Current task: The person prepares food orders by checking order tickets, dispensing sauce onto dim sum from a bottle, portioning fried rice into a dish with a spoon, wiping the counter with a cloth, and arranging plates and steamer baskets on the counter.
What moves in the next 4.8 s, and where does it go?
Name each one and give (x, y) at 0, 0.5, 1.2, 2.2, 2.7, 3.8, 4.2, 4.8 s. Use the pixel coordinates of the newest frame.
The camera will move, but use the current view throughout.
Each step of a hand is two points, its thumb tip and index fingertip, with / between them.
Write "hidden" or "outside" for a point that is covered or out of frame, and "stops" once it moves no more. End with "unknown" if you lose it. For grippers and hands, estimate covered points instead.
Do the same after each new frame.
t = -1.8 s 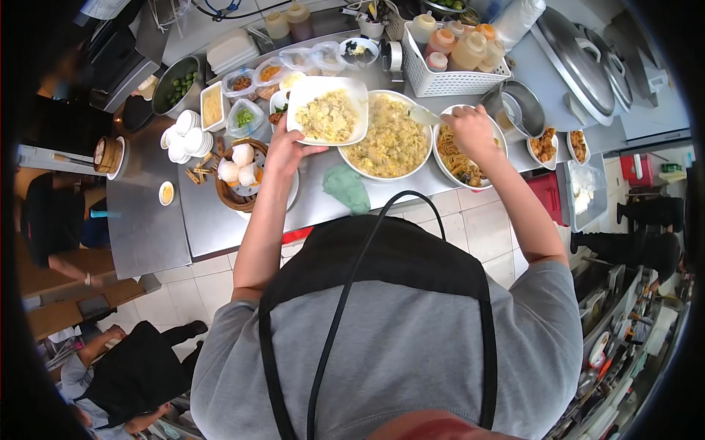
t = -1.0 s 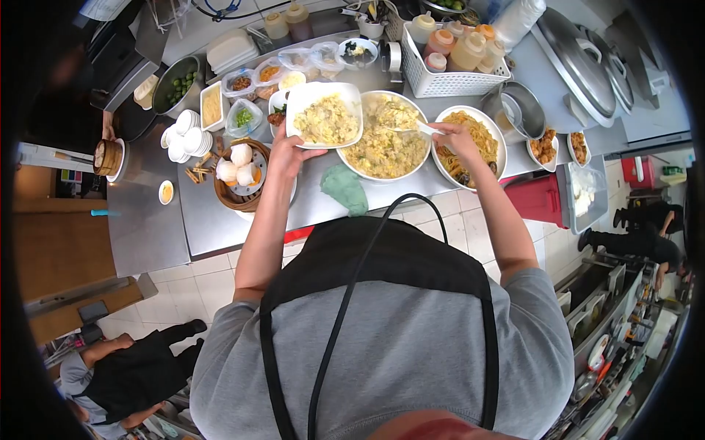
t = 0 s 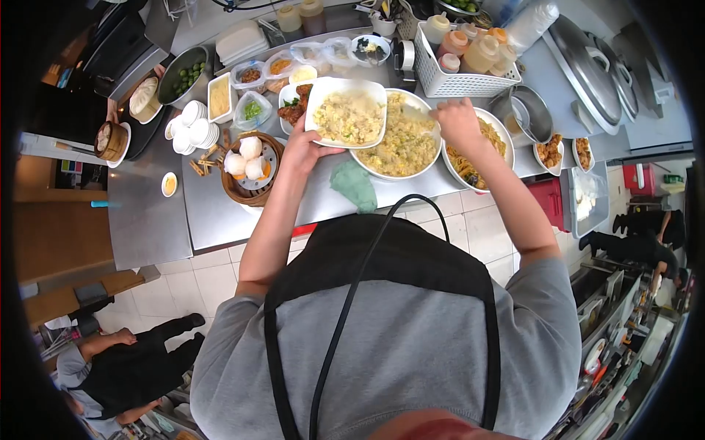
square white dish of fried rice: (347, 112) (338, 111) (347, 111) (336, 113) (336, 112) (373, 111) (376, 108) (369, 100)
white plastic serving spoon: (421, 113) (412, 134) (403, 106) (409, 121) (411, 131) (390, 93) (412, 73) (542, 96)
left hand: (323, 136)/(322, 107) (312, 136)/(311, 107) (326, 133)/(324, 105) (311, 138)/(309, 109) (312, 136)/(311, 109) (348, 129)/(346, 104) (350, 128)/(352, 102) (339, 130)/(339, 101)
right hand: (448, 117)/(441, 114) (424, 143)/(420, 132) (438, 111)/(428, 102) (445, 128)/(437, 125) (423, 138)/(419, 129) (404, 82)/(399, 82) (447, 54)/(436, 50) (565, 113)/(565, 110)

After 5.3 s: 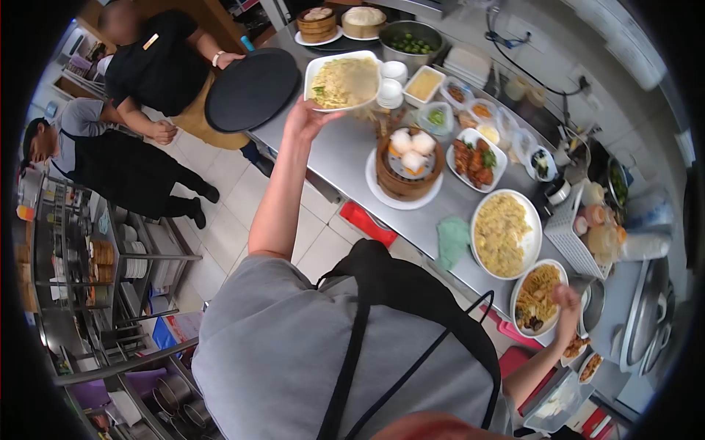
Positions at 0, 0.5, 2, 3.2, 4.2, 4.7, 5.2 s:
square white dish of fried rice: (343, 81) (262, 85) hidden hidden hidden hidden hidden
large round white bowl of fried rice: (506, 233) (506, 233) outside outside outside hidden hidden
left hand: (322, 105)/(323, 85) (262, 92)/(266, 86) outside unknown
right hand: (559, 290)/(558, 286) (497, 273)/(494, 268) outside outside unknown

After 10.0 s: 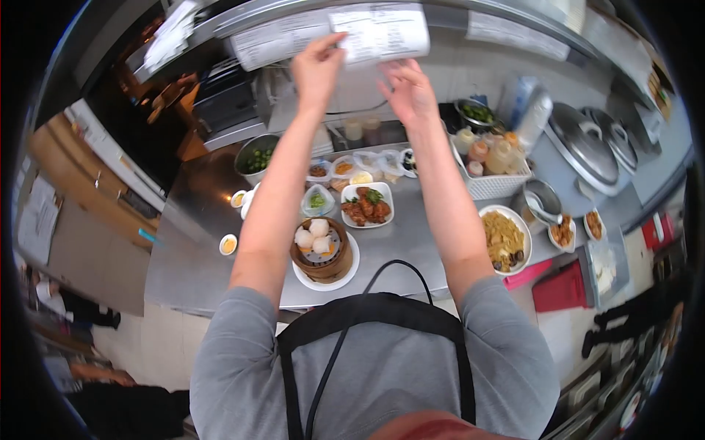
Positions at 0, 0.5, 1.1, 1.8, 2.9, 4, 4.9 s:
square white dish of golden fried pieces: (594, 224) (594, 224) (594, 224) (594, 224) (594, 224) (505, 233) (361, 219)
green cleaning cloth: (399, 271) (399, 271) (399, 271) (399, 271) (399, 271) (399, 271) (425, 236)
left hand: (343, 52)/(342, 37) (331, 67)/(334, 49) (330, 48)/(332, 30) (313, 68)/(315, 58) (393, 173)/(389, 167) (455, 214)/(459, 205) (322, 218)/(337, 205)
right hand: (394, 70)/(397, 53) (423, 57)/(428, 57) (418, 58)/(425, 62) (403, 57)/(409, 59) (595, 248)/(592, 249) (535, 245)/(534, 240) (441, 221)/(440, 220)

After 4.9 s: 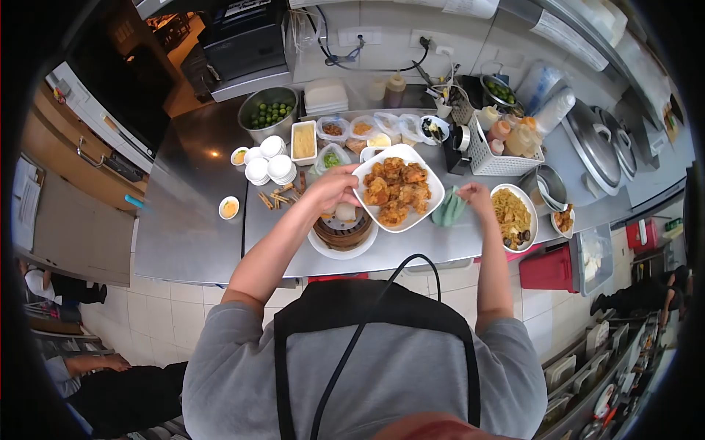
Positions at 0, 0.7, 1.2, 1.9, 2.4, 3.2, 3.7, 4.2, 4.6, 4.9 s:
square white dish of golden fried pieces: (398, 188) (446, 207) (414, 170) (432, 201) (443, 216) (203, 190) (190, 179) stops
square white dish of chicken wings with greens: (370, 154) (370, 154) (370, 154) (370, 154) (370, 154) (387, 170) (417, 159) (263, 171) (200, 208) (171, 226)
green cleaning cloth: (448, 208) (457, 172) (446, 214) (461, 244) (471, 224) (446, 201) stops
left hand: (358, 184)/(371, 170) (412, 192)/(423, 183) (381, 169)/(389, 155) (398, 197)/(409, 183) (412, 211)/(421, 194) (194, 215)/(193, 203) (186, 198)/(186, 195) (226, 169)/(239, 159) (175, 228)/(180, 216) (164, 244)/(163, 241)
right hand: (463, 194)/(462, 193) (458, 174)/(464, 173) (464, 195)/(466, 194) (465, 231)/(462, 225) (474, 212)/(460, 202) (408, 183)/(407, 176) (440, 182)/(441, 174) (288, 166)/(285, 155) (274, 150)/(274, 153) (361, 141)/(361, 150)

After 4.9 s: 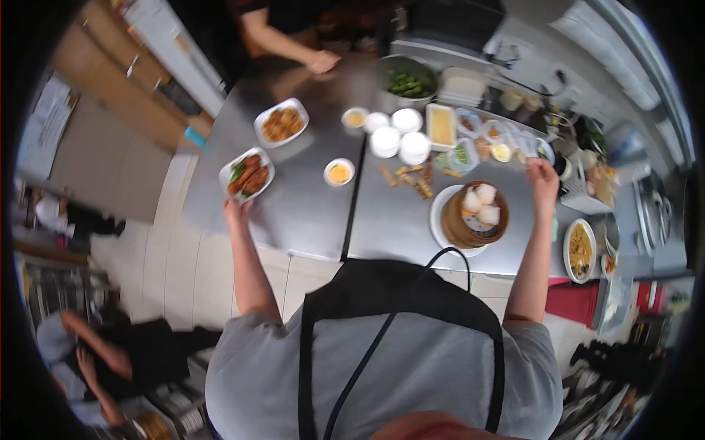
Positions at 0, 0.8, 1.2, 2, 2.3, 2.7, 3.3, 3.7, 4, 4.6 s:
square white dish of chicken wings with greens: (247, 176) (258, 158) stops
left hand: (235, 196)/(232, 192) (566, 80)/(564, 76) (603, 59)/(602, 51) (606, 56)/(602, 48) (543, 111)/(532, 73) (470, 248)/(456, 198) (475, 248)/(463, 199) (480, 249)/(466, 201) (475, 248)/(458, 202) (489, 158)/(491, 142)
right hand: (533, 159)/(527, 166) (556, 222)/(560, 222) (547, 222)/(552, 224) (547, 221)/(552, 223) (543, 225)/(550, 223) (513, 204)/(502, 196) (510, 208)/(502, 197) (510, 209)/(502, 198) (510, 209)/(502, 198) (567, 270)/(564, 265)

